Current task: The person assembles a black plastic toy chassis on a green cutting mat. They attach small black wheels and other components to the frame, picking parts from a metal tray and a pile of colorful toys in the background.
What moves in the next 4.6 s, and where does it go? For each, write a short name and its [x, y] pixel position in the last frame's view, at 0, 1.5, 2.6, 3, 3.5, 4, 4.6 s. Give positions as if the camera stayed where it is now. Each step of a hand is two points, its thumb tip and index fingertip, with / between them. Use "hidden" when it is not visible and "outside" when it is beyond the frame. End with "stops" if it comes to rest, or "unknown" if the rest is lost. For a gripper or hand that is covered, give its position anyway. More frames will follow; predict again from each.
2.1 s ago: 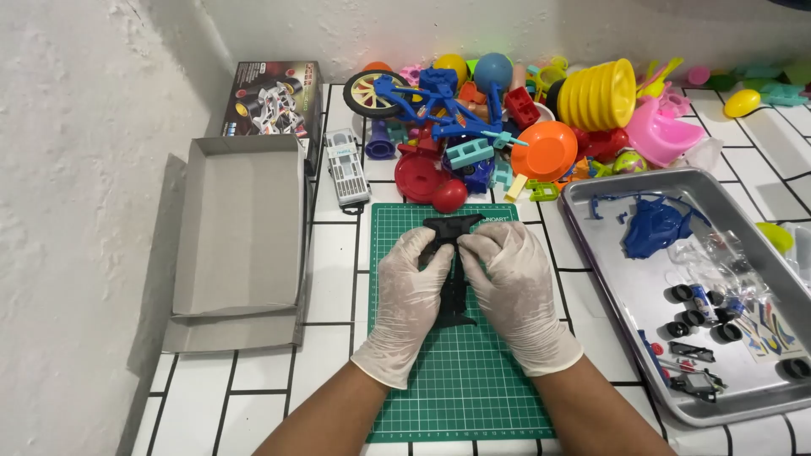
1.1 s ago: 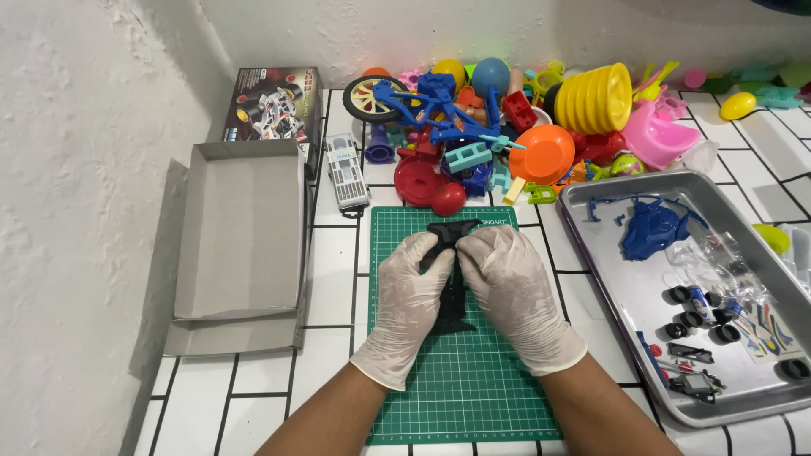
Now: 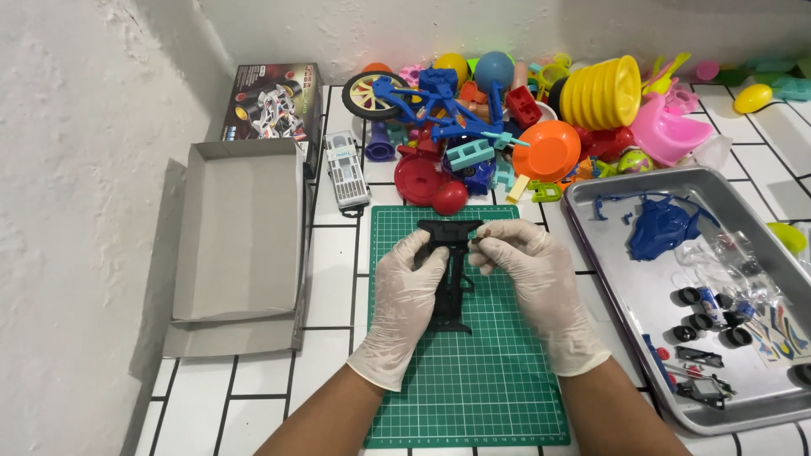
left hand: [447, 252]/[446, 231] [450, 253]/[450, 230] [459, 251]/[455, 232] [462, 253]/[460, 231] [465, 252]/[466, 220] [460, 252]/[457, 219] [461, 254]/[460, 234]
right hand: [478, 242]/[480, 233] [456, 252]/[456, 249] [458, 258]/[463, 244] [457, 257]/[460, 244] stops

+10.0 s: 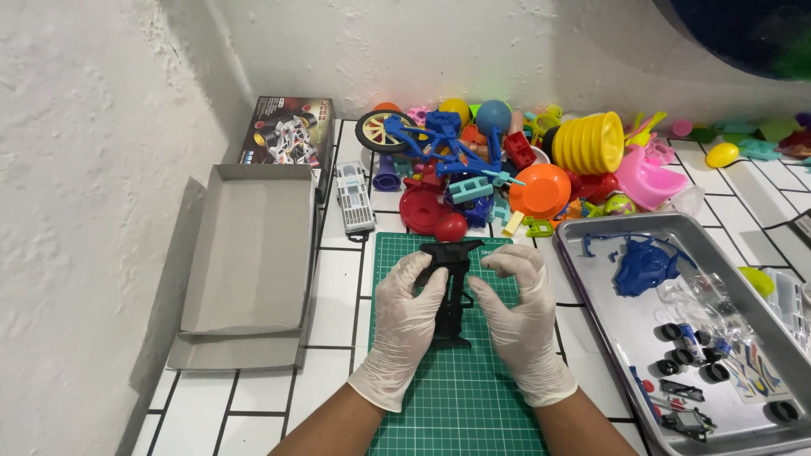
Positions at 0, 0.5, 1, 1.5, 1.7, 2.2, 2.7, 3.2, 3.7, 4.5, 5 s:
black plastic toy car chassis: [451, 293] [455, 296] [457, 299] [459, 298] [460, 298] [452, 300] [455, 303] [458, 306] [451, 309] stops
left hand: [442, 271]/[443, 258] [451, 272]/[448, 260] [462, 276]/[460, 265] [460, 278]/[464, 257] [460, 277]/[464, 252] [447, 272]/[445, 256] [457, 272]/[452, 259] [454, 272]/[462, 267] [448, 275]/[443, 288] [455, 285]/[450, 284] [459, 279]/[458, 272]
right hand: [467, 276]/[483, 261] [458, 279]/[456, 265] [463, 281]/[467, 274] [471, 285]/[466, 273] [468, 285]/[465, 271] [448, 297]/[455, 261] [457, 285]/[458, 261] [466, 280]/[473, 254] [457, 285]/[467, 263] [456, 288]/[465, 272] [472, 272]/[470, 257]

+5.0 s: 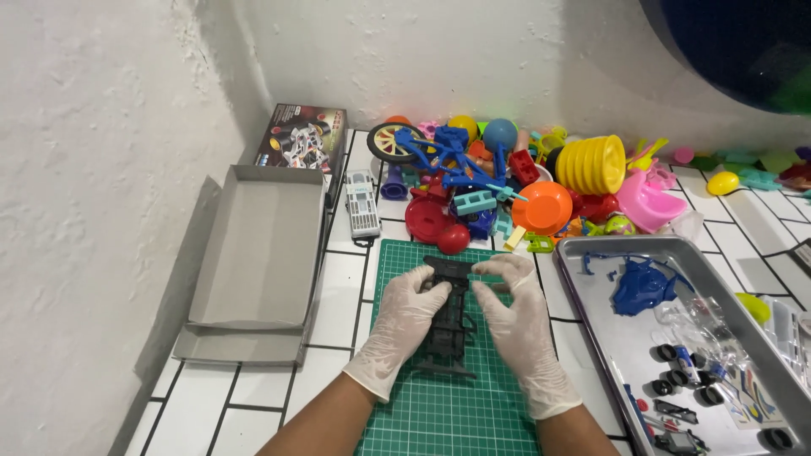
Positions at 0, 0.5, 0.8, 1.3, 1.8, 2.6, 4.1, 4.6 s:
black plastic toy car chassis: [446, 317] [447, 315] [443, 317] [436, 305] [442, 302] [445, 301] [435, 303] [439, 295]
left hand: [462, 288]/[461, 282] [455, 282]/[462, 279] [446, 278]/[451, 289] [433, 267]/[424, 250] [433, 264]/[444, 256] [444, 274]/[453, 265] [436, 271]/[439, 272] [428, 265]/[428, 263]
right hand: [475, 282]/[473, 267] [466, 290]/[458, 275] [483, 277]/[479, 259] [463, 278]/[455, 268] [450, 294]/[444, 286] [474, 279]/[482, 245] [467, 281]/[463, 262] [569, 358]/[593, 401]

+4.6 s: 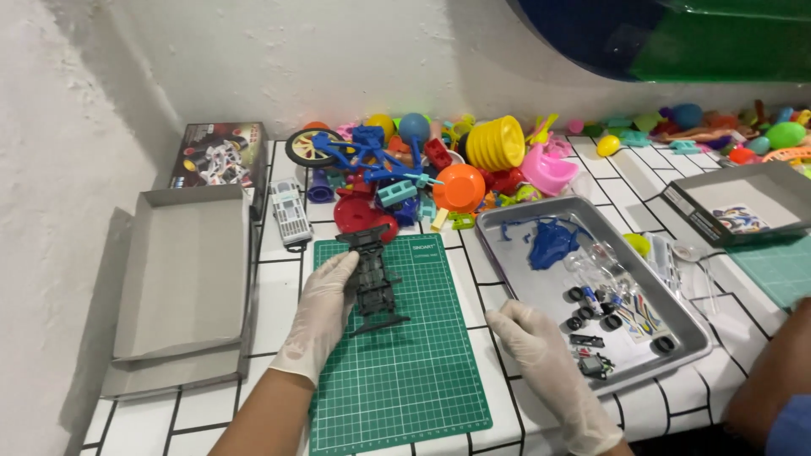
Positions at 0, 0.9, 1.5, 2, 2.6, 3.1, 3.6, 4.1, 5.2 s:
black plastic toy car chassis: [373, 280] [365, 274] [362, 270] [355, 268] [360, 268] [362, 269] [372, 274] stops
small black plastic cover piece: [587, 341] [583, 327] [419, 258] [393, 237] [381, 252] [388, 249] [380, 252] [377, 251] hidden
left hand: [357, 254]/[358, 253] [347, 247]/[377, 251] [342, 246]/[371, 243] [341, 243]/[344, 247] [347, 242]/[347, 245] [352, 241]/[353, 245] [354, 251]/[354, 249] [347, 253]/[354, 244] [366, 257]/[378, 227]
right hand: [489, 310]/[512, 342] [599, 334]/[594, 328] [429, 276]/[425, 257] [401, 246]/[405, 234] [380, 272]/[383, 238] [380, 274]/[385, 232] [374, 272]/[384, 227] [374, 272]/[381, 228] [379, 268]/[387, 228]

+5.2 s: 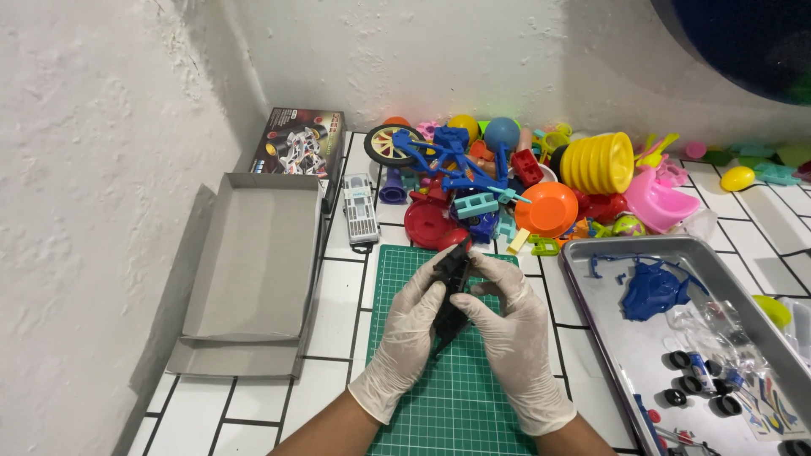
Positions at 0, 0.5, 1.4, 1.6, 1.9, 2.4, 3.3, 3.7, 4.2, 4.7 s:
left hand: [444, 282]/[460, 249] [450, 286]/[460, 249] [452, 289]/[463, 253] [452, 291]/[466, 256] [453, 293]/[465, 258] [453, 293]/[468, 257] [452, 295]/[468, 258] [448, 292]/[464, 255] [449, 288]/[467, 265] [441, 277]/[463, 265]
right hand: [454, 296]/[469, 251] [455, 295]/[471, 255] [455, 300]/[474, 263] [457, 300]/[473, 263] [457, 301]/[473, 265] [457, 301]/[477, 278] [460, 301]/[474, 280] [457, 301]/[470, 276] [463, 296]/[468, 269] [464, 294]/[464, 266]

